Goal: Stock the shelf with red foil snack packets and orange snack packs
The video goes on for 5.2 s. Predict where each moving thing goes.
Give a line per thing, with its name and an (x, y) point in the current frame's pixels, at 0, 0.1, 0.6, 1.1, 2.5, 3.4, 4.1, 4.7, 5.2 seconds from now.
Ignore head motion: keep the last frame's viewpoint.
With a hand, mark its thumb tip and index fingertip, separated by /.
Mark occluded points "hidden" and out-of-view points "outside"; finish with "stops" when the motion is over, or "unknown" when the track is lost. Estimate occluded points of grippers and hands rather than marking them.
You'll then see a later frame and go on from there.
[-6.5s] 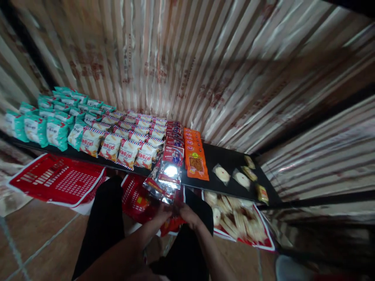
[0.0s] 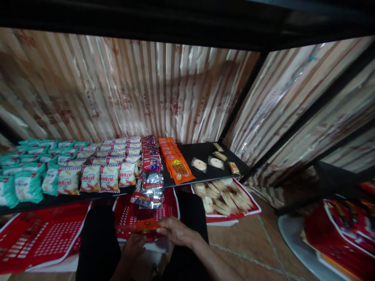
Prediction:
orange snack pack: (146, 226) (146, 225) (139, 218) (131, 236) (192, 172) (197, 162) (198, 156) (195, 155) (193, 155)
left hand: (148, 235)/(140, 237) (149, 234)/(142, 232) (151, 231)/(148, 223) (153, 233)/(151, 226) (183, 187)/(178, 180) (180, 182)/(176, 178) (183, 171)/(177, 165) stops
right hand: (157, 230)/(161, 240) (157, 228)/(162, 237) (163, 209)/(160, 216) (164, 205)/(159, 202) (193, 174)/(191, 171) (189, 171)/(185, 169) (188, 170)/(184, 169) (185, 168)/(184, 163) (186, 167)/(183, 164)

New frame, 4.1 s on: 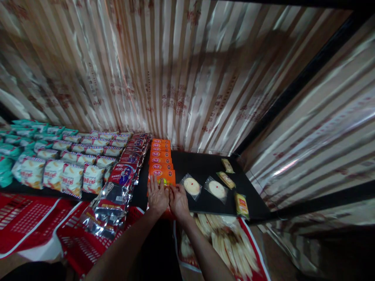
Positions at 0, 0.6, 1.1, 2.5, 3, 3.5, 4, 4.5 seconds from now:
orange snack pack: (162, 193) (161, 191) (159, 190) (157, 185) stops
left hand: (166, 189)/(162, 179) (165, 188)/(161, 179) (164, 187)/(160, 178) (165, 169)/(158, 160) (165, 169)/(159, 161) (163, 168)/(157, 160) (161, 167)/(155, 160) (160, 167)/(155, 160)
right hand: (172, 191)/(168, 186) (169, 185)/(172, 177) (171, 184)/(172, 178) (176, 160)/(175, 160) (177, 160)/(175, 159) (175, 160)/(173, 159) (172, 160)/(170, 159) (172, 157)/(171, 156)

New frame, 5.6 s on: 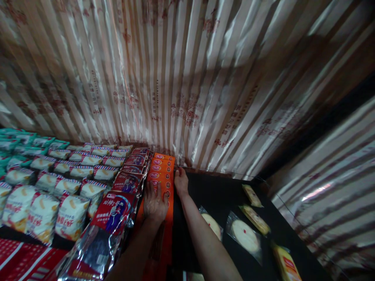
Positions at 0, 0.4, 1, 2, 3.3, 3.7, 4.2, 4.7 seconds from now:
right hand: (179, 171)/(180, 167) (175, 168)/(175, 165) (173, 164)/(174, 166) (176, 158)/(174, 158) (151, 169)/(151, 163) (154, 169)/(155, 163) (164, 172)/(168, 162) (170, 177)/(171, 171)

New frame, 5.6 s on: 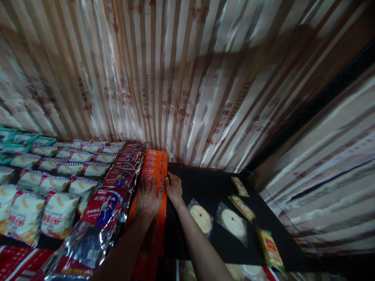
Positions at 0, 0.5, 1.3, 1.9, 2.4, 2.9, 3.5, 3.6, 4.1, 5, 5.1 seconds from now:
left hand: (159, 189)/(153, 178) (159, 188)/(154, 178) (159, 178)/(152, 171) (160, 180)/(154, 172) (159, 180)/(153, 171) (161, 199)/(158, 188) (161, 199)/(158, 188) (161, 199)/(158, 188) (161, 201)/(157, 188) (156, 194)/(152, 183) (157, 195)/(152, 184)
right hand: (168, 177)/(168, 173) (168, 178)/(168, 173) (169, 177)/(167, 175) (168, 178)/(167, 172) (166, 177)/(166, 173) (170, 174)/(167, 172) (170, 187)/(168, 183) (169, 186)/(168, 183) (166, 186)/(167, 181) (166, 187)/(168, 178) (169, 187)/(169, 178)

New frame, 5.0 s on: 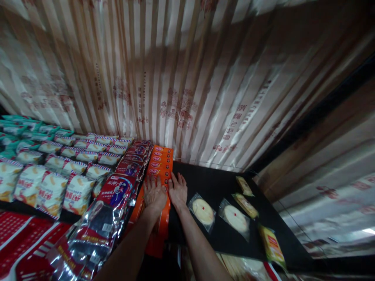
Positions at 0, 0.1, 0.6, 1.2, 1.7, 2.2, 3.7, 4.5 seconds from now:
left hand: (162, 186)/(158, 176) (163, 187)/(159, 177) (165, 202)/(162, 188) (163, 203)/(159, 189) (163, 207)/(160, 193) (164, 208)/(160, 193) (161, 206)/(157, 192) (155, 222)/(150, 205)
right hand: (171, 180)/(173, 173) (174, 181)/(175, 173) (177, 185)/(171, 178) (175, 181)/(172, 179) (174, 184)/(169, 181) (179, 182)/(175, 175) (187, 202)/(177, 192) (187, 192)/(185, 184)

